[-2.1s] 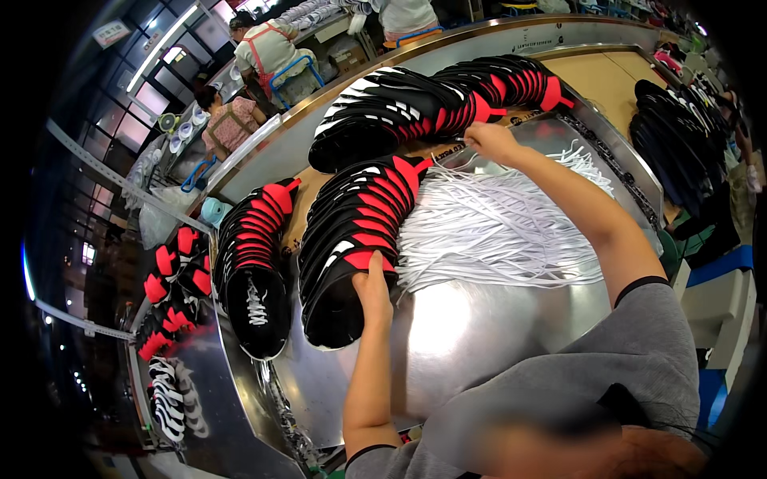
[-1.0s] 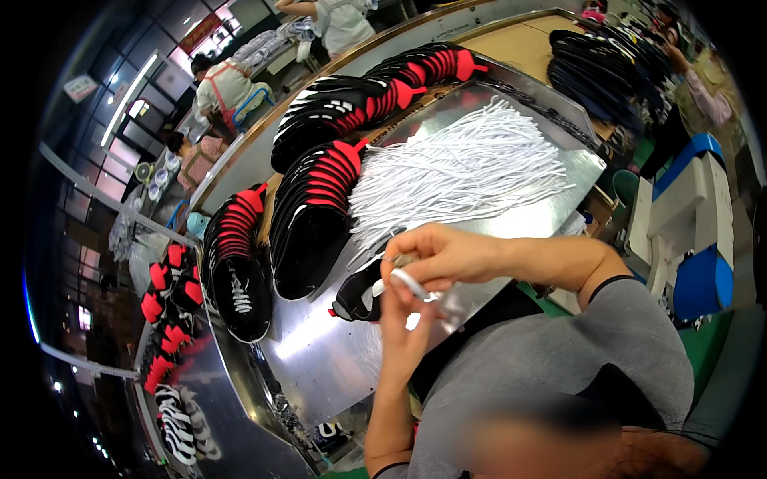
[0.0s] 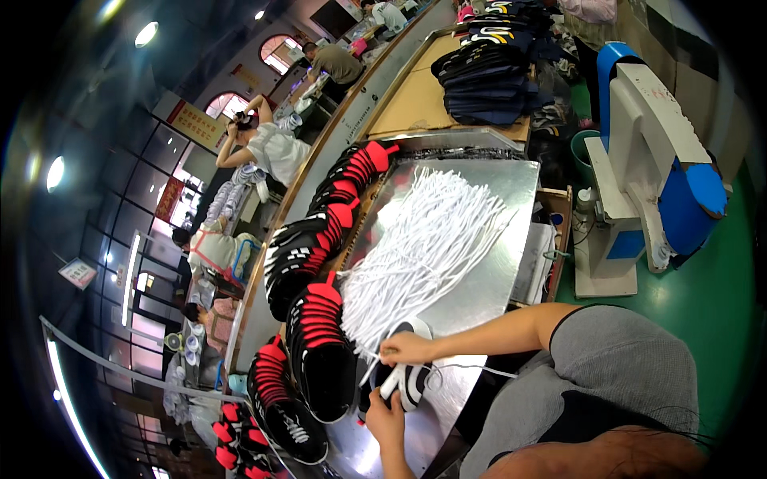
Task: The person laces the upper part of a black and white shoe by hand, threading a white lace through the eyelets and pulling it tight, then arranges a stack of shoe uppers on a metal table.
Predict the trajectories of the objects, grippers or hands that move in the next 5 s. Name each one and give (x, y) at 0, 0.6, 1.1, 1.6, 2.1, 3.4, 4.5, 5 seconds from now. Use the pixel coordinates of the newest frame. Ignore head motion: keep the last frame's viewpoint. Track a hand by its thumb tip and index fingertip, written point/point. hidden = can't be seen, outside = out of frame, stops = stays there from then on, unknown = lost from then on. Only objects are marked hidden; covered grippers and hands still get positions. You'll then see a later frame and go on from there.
black and white shoe upper with red heel: (398, 374) (380, 373) (376, 426) (381, 437) (379, 437) (362, 407) (394, 399) (396, 389)
white shoelace: (437, 365) (438, 378) (430, 412) (441, 413) (452, 403) (435, 375) (421, 381) (421, 369)
small lacing hook with wrapped handle: hidden hidden (437, 388) (434, 385) hidden (414, 354) (410, 360) (403, 354)
left hand: (398, 393)/(377, 389) (385, 375)/(399, 364) (401, 405)/(414, 390) (412, 405)/(422, 390) (425, 399)/(411, 391) (412, 399)/(401, 393) (428, 406)/(421, 401) (423, 380)/(422, 390)
right hand: (383, 363)/(385, 359) (400, 364)/(401, 366) (429, 401)/(437, 401) (425, 394)/(423, 391) (420, 390)/(417, 381) (408, 372)/(413, 369) (406, 376)/(407, 378) (397, 363)/(397, 356)

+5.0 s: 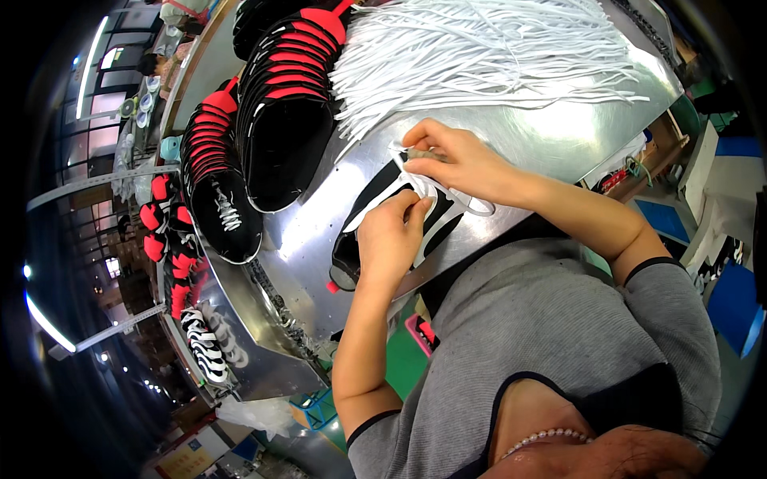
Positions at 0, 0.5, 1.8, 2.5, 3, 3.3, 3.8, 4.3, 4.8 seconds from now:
black and white shoe upper with red heel: (395, 210) (404, 212) (387, 218) (403, 237) (402, 236) (418, 204) (420, 196) (418, 198) (429, 188)
white shoelace: (437, 189) (409, 176) (461, 245) (449, 244) (445, 242) (340, 248) (428, 208) (445, 193) (451, 209)
small lacing hook with wrapped handle: (422, 154) (454, 201) (474, 143) (464, 163) (471, 160) (512, 120) (508, 116) (457, 152) (444, 159)
left hand: (428, 202)/(418, 212) (425, 202)/(419, 210) (419, 244)/(426, 228) (402, 226)/(401, 223) (393, 227)/(392, 226) (242, 310)/(241, 308) (363, 200)/(363, 197) (401, 179)/(423, 197) (429, 176)/(436, 178)
right hand: (409, 164)/(409, 151) (454, 205)/(461, 199) (450, 179)/(452, 137) (439, 187)/(450, 165) (445, 189)/(457, 160) (487, 146)/(489, 124) (479, 134)/(481, 123) (435, 167)/(434, 153) (442, 172)/(441, 153)

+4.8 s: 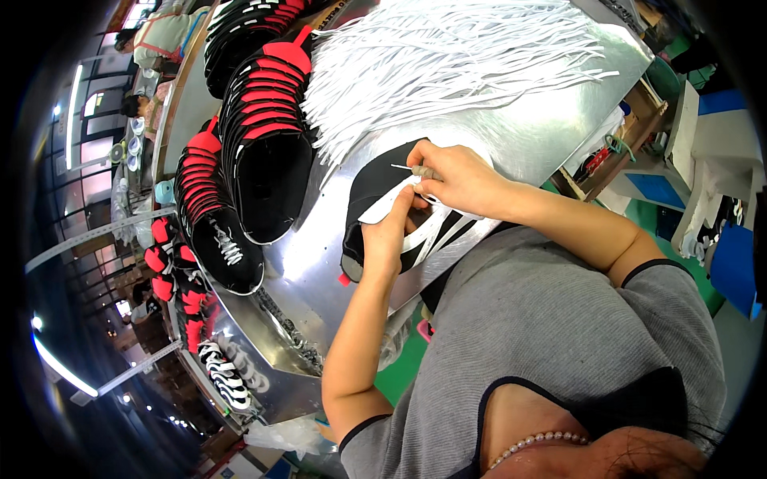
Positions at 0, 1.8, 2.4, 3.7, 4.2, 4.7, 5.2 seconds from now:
black and white shoe upper with red heel: (410, 201) (418, 215) (414, 207) (417, 199) (416, 209) (413, 212) (407, 213)
white shoelace: (434, 218) (388, 225) (429, 193) (431, 188) (434, 204) (430, 210) (421, 209)
small lacing hook with wrapped handle: (421, 171) (402, 149) (449, 219) (452, 217) (457, 208) (449, 234) (440, 226)
left hand: (409, 189)/(416, 190) (336, 304)/(331, 304) (430, 224)/(405, 218) (427, 216)/(426, 199) (421, 244)/(430, 231) (423, 252)/(432, 241) (423, 245)/(411, 235)
right hand: (420, 184)/(417, 165) (402, 155)/(402, 145) (458, 222)/(457, 212) (456, 226)/(450, 212) (463, 215)/(457, 205) (459, 238)/(457, 228) (447, 231)/(445, 220)

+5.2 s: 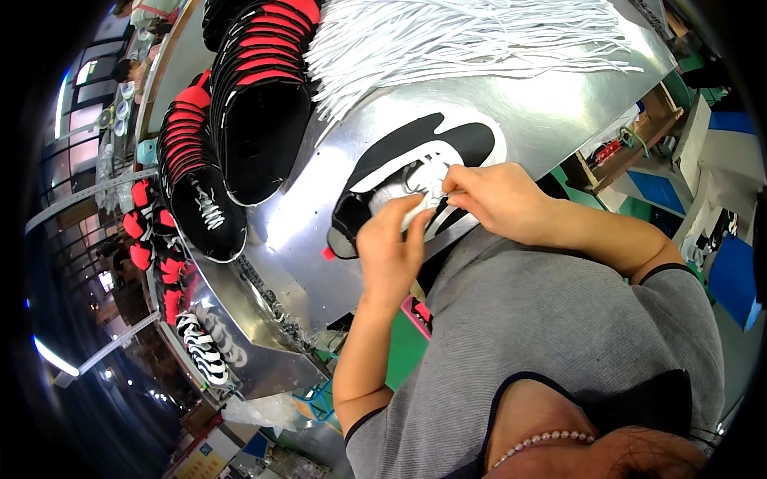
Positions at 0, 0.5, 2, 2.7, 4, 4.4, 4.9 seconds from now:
black and white shoe upper with red heel: (413, 177) (411, 190) (410, 197) (414, 181) (390, 161) (402, 148) (406, 167)
white shoelace: (429, 175) (445, 182) (435, 211) (443, 179) (417, 153) (439, 149) (426, 142)
small lacing hook with wrapped handle: (448, 195) (477, 173) hidden (458, 140) (468, 157) (482, 178) (455, 125)
left hand: (428, 214)/(416, 202) (433, 220)/(423, 221) (409, 202)/(382, 187) (403, 186)/(376, 167) (422, 192)/(412, 188) (427, 186)/(421, 176) (439, 185)/(419, 164)
right hand: (455, 201)/(454, 189) (476, 199)/(468, 184) (433, 192)/(440, 183) (459, 151)/(458, 138) (447, 178)/(454, 181) (463, 203)/(469, 206) (438, 137)/(435, 129)

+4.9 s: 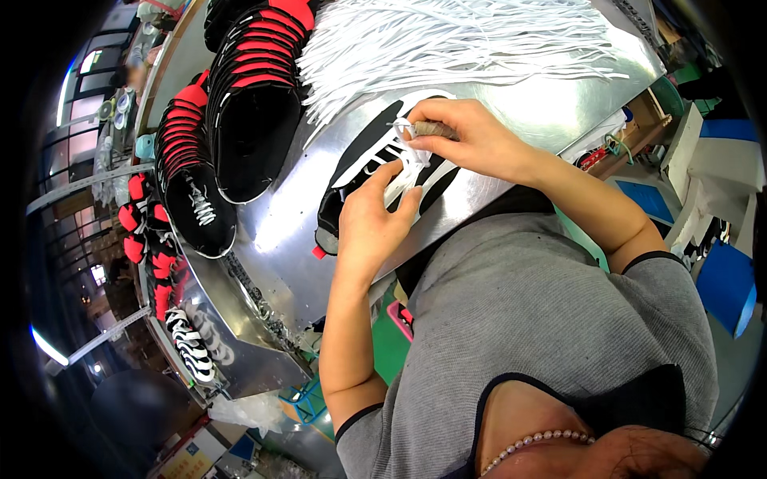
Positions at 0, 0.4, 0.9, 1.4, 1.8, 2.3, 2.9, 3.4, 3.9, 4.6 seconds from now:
black and white shoe upper with red heel: (386, 170) (387, 167) (395, 163) (392, 166) (395, 170) (381, 190) (400, 188) (390, 205) (394, 200) (394, 195)
white shoelace: (403, 146) (403, 145) (410, 138) (410, 141) (410, 158) (420, 206) (408, 174) (408, 191) (414, 192) (418, 194)
small lacing hook with wrapped handle: (431, 129) (429, 130) (448, 158) (441, 165) (437, 176) (433, 143) (423, 83) (396, 152) (404, 150) hidden
left hand: (416, 188)/(399, 168) (424, 182)/(406, 171) (420, 173)/(402, 175) (429, 179)/(410, 178) (422, 189)/(410, 187) (413, 210)/(407, 207) (424, 213)/(404, 186) (381, 184)/(374, 175) (395, 181)/(374, 173) (400, 186)/(373, 173)
right hand: (414, 141)/(412, 134) (414, 146)/(411, 135) (447, 161)/(450, 152) (446, 169)/(452, 161) (444, 177)/(444, 161) (424, 189)/(413, 178) (400, 113)/(389, 99) (383, 172)/(380, 165) (391, 167)/(389, 165) (415, 175)/(418, 165)

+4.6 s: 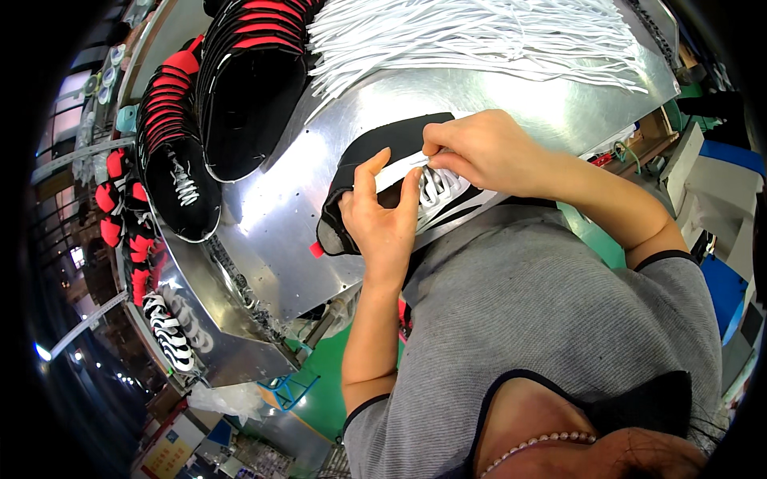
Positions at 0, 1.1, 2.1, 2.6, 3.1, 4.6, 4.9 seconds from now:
black and white shoe upper with red heel: (410, 182) (409, 173) (424, 170) (416, 149) (413, 155) (422, 153) (423, 153)
white shoelace: (436, 183) (431, 180) (436, 183) (434, 139) (434, 146) (446, 140) (448, 143)
small lacing hook with wrapped handle: hidden hidden (451, 168) (468, 173) (473, 166) (484, 176) (480, 173)
left hand: (417, 173)/(388, 156) (407, 171)/(381, 140) (431, 180)/(407, 141) (395, 136)/(380, 119) (422, 197)/(409, 180) (456, 177)/(426, 170) (455, 186)/(431, 170)
right hand: (436, 162)/(441, 152) (426, 159)/(429, 145) (452, 167)/(433, 162) (450, 186)/(435, 170) (445, 179)/(449, 177) (474, 183)/(477, 170) (473, 181)/(477, 170)

